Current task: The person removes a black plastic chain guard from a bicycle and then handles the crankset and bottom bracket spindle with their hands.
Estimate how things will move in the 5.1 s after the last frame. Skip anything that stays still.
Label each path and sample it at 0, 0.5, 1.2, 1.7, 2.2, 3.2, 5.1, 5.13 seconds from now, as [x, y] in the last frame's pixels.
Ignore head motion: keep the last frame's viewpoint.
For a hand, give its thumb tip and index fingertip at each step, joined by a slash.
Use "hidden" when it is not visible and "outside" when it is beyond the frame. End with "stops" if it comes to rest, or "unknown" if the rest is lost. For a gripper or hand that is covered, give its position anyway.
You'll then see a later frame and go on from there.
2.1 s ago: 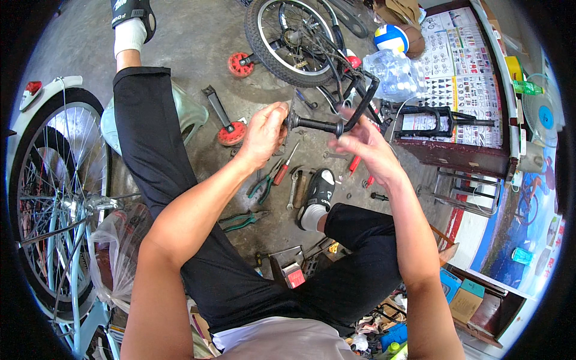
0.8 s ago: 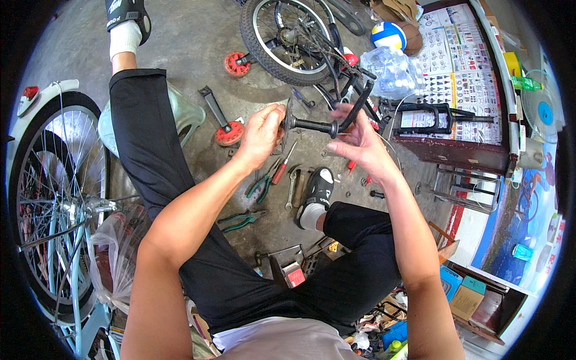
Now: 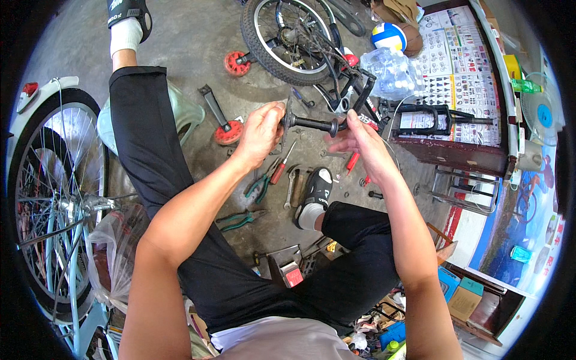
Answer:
black one-piece crankset with chainring: [312, 124] [311, 124] [310, 122] [310, 123] [310, 123] [309, 121] [268, 144] [267, 144]
round flanged bearing cone: [334, 127] [331, 127] [330, 124] [329, 126] [328, 126] [327, 124] [278, 147] [277, 147]
left hand: [278, 107]/[285, 118] [277, 108]/[286, 118] [276, 104]/[289, 113] [278, 108]/[285, 116] [277, 106]/[290, 113] [278, 107]/[287, 113] [255, 124]/[255, 137] [254, 125]/[255, 136]
right hand: [335, 138]/[336, 114] [329, 136]/[337, 103] [335, 135]/[340, 104] [329, 137]/[334, 111] [331, 134]/[337, 104] [329, 137]/[334, 107] [339, 199]/[347, 197] [339, 199]/[347, 197]

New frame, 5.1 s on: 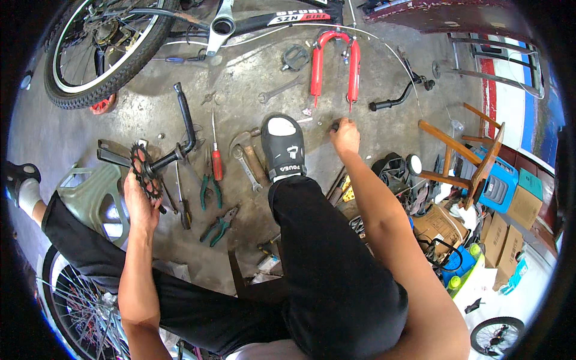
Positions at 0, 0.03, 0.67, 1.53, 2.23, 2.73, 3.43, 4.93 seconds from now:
black one-piece crankset with chainring: [165, 161] [164, 162] [172, 166] [133, 177] [146, 188] [156, 191] [146, 189] [142, 163]
round flanged bearing cone: [180, 152] [179, 153] [191, 160] [148, 172] [163, 187] [171, 192] [162, 188] [158, 157]
small metal lock nut: [336, 126] [335, 126] [346, 108] hidden [144, 96] [170, 124] [170, 164] [123, 196]
left hand: [132, 161]/[144, 170] [132, 161]/[144, 169] [137, 167]/[147, 177] [106, 178]/[116, 189] [115, 180]/[126, 194] [119, 176]/[131, 194] [111, 178]/[121, 192] [109, 165]/[126, 170]
right hand: [331, 132]/[342, 124] [331, 132]/[342, 124] [348, 123]/[349, 94] unknown

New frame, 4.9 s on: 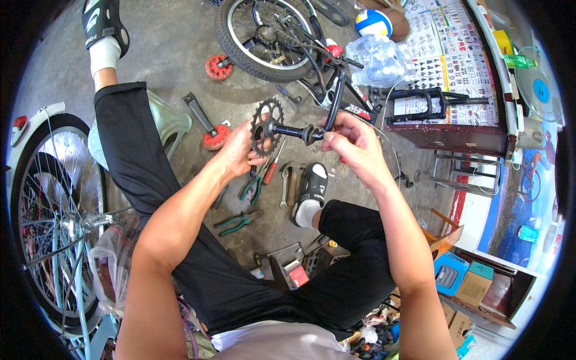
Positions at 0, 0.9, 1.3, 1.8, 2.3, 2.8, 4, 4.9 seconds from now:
black one-piece crankset with chainring: [291, 131] [296, 139] [296, 139] [292, 139] [294, 143] [295, 144] [291, 130] [294, 127]
round flanged bearing cone: [308, 135] [313, 144] [312, 143] [308, 146] [310, 151] [311, 152] [306, 131] [309, 127]
small metal lock nut: [321, 134] [346, 109] [343, 109] [355, 103] [382, 102] [360, 114] [313, 129] [316, 126]
left hand: [260, 114]/[267, 127] [267, 124]/[276, 127] [266, 122]/[274, 131] [268, 113]/[267, 130] [269, 122]/[269, 131] [272, 121]/[273, 132] [262, 124]/[270, 132] [262, 119]/[271, 122]
right hand: [326, 136]/[323, 127] [360, 102]/[336, 104] [356, 106]/[339, 102] [363, 107]/[353, 94] [379, 112]/[382, 90] [365, 124]/[361, 104] [307, 146]/[317, 121] [326, 134]/[323, 109]

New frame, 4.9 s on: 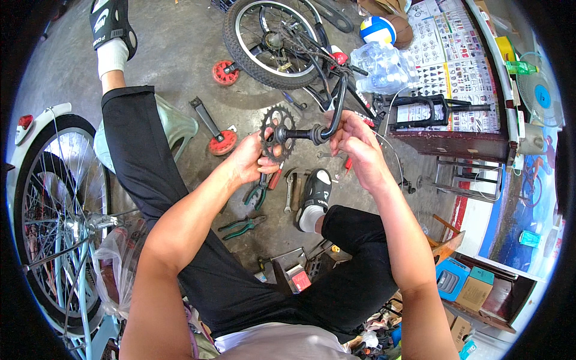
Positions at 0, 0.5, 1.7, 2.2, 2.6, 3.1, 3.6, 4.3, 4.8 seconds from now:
black one-piece crankset with chainring: [301, 134] [305, 139] [305, 139] [304, 138] [302, 135] [302, 135] [303, 135] [318, 135] [321, 137]
round flanged bearing cone: [316, 135] [322, 142] [323, 142] [322, 142] [319, 138] [318, 138] [319, 138] [335, 131] [337, 134]
small metal lock nut: [323, 135] hidden [329, 141] [326, 143] [325, 139] [324, 139] [327, 140] [343, 129] [347, 131]
left hand: [269, 126]/[278, 130] [277, 122]/[282, 138] [278, 121]/[279, 135] [276, 121]/[279, 134] [274, 118]/[276, 133] [274, 117]/[276, 134] [275, 119]/[277, 134] [293, 150]/[289, 145] [289, 157]/[286, 145]
right hand: [333, 143]/[330, 118] [321, 141]/[327, 141] [318, 150]/[325, 134] [317, 152]/[334, 119] [313, 159]/[330, 125] [315, 158]/[331, 123] [324, 145]/[330, 130] [345, 143]/[346, 122] [348, 141]/[348, 119]

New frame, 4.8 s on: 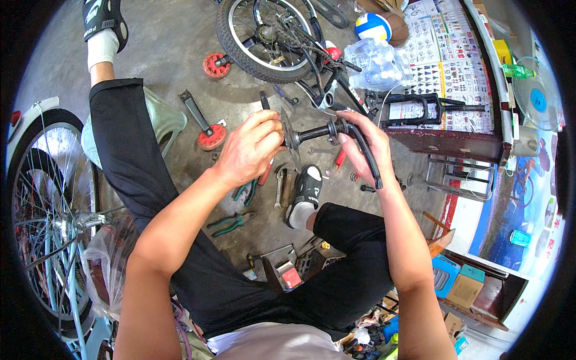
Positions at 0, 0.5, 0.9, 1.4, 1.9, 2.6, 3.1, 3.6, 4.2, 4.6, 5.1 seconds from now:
black one-piece crankset with chainring: [314, 133] [311, 132] [301, 138] [300, 144] [300, 124] [297, 130] [299, 130] [299, 132] [299, 141] [296, 142] [300, 134]
round flanged bearing cone: [331, 130] [329, 131] [317, 139] [316, 145] [315, 125] [311, 135] [313, 134] [313, 136] [311, 146] [308, 147] [314, 136]
small metal lock nut: [341, 127] [340, 130] [326, 140] [323, 145] [322, 126] [318, 138] [321, 136] [320, 137] [318, 148] [317, 149] [320, 137]
left hand: [281, 152]/[278, 140] [278, 140]/[281, 128] [270, 122]/[270, 111] [271, 132]/[277, 117] [266, 115]/[267, 106] [263, 114]/[265, 105] [263, 116]/[266, 107] [265, 118]/[268, 109] stops
right hand: [342, 137]/[343, 115] [335, 142]/[341, 122] [324, 151]/[331, 129] [333, 151]/[331, 135] [326, 144]/[333, 118] [321, 150]/[327, 128] [321, 146]/[329, 127] [320, 144]/[331, 132] [318, 142]/[334, 151] [313, 156]/[329, 147] [321, 142]/[333, 132]

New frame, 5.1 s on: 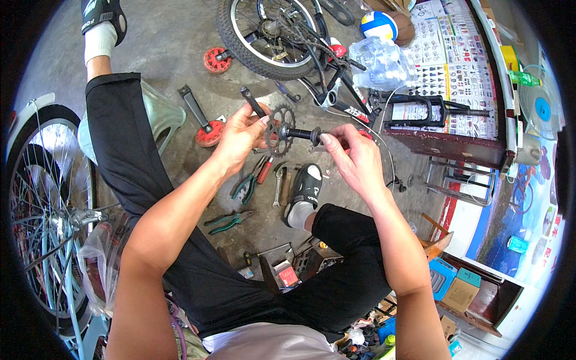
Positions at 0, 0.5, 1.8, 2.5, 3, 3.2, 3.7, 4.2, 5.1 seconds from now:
small metal lock nut: [321, 138] [326, 135] [318, 126] [323, 132] stops
right hand: [322, 143]/[335, 133] [329, 146]/[338, 109] [318, 136]/[336, 103] [318, 140]/[333, 108] [324, 143]/[337, 109] [324, 143]/[337, 109] [324, 136]/[337, 109] [318, 145]/[329, 111] [319, 142]/[328, 106]

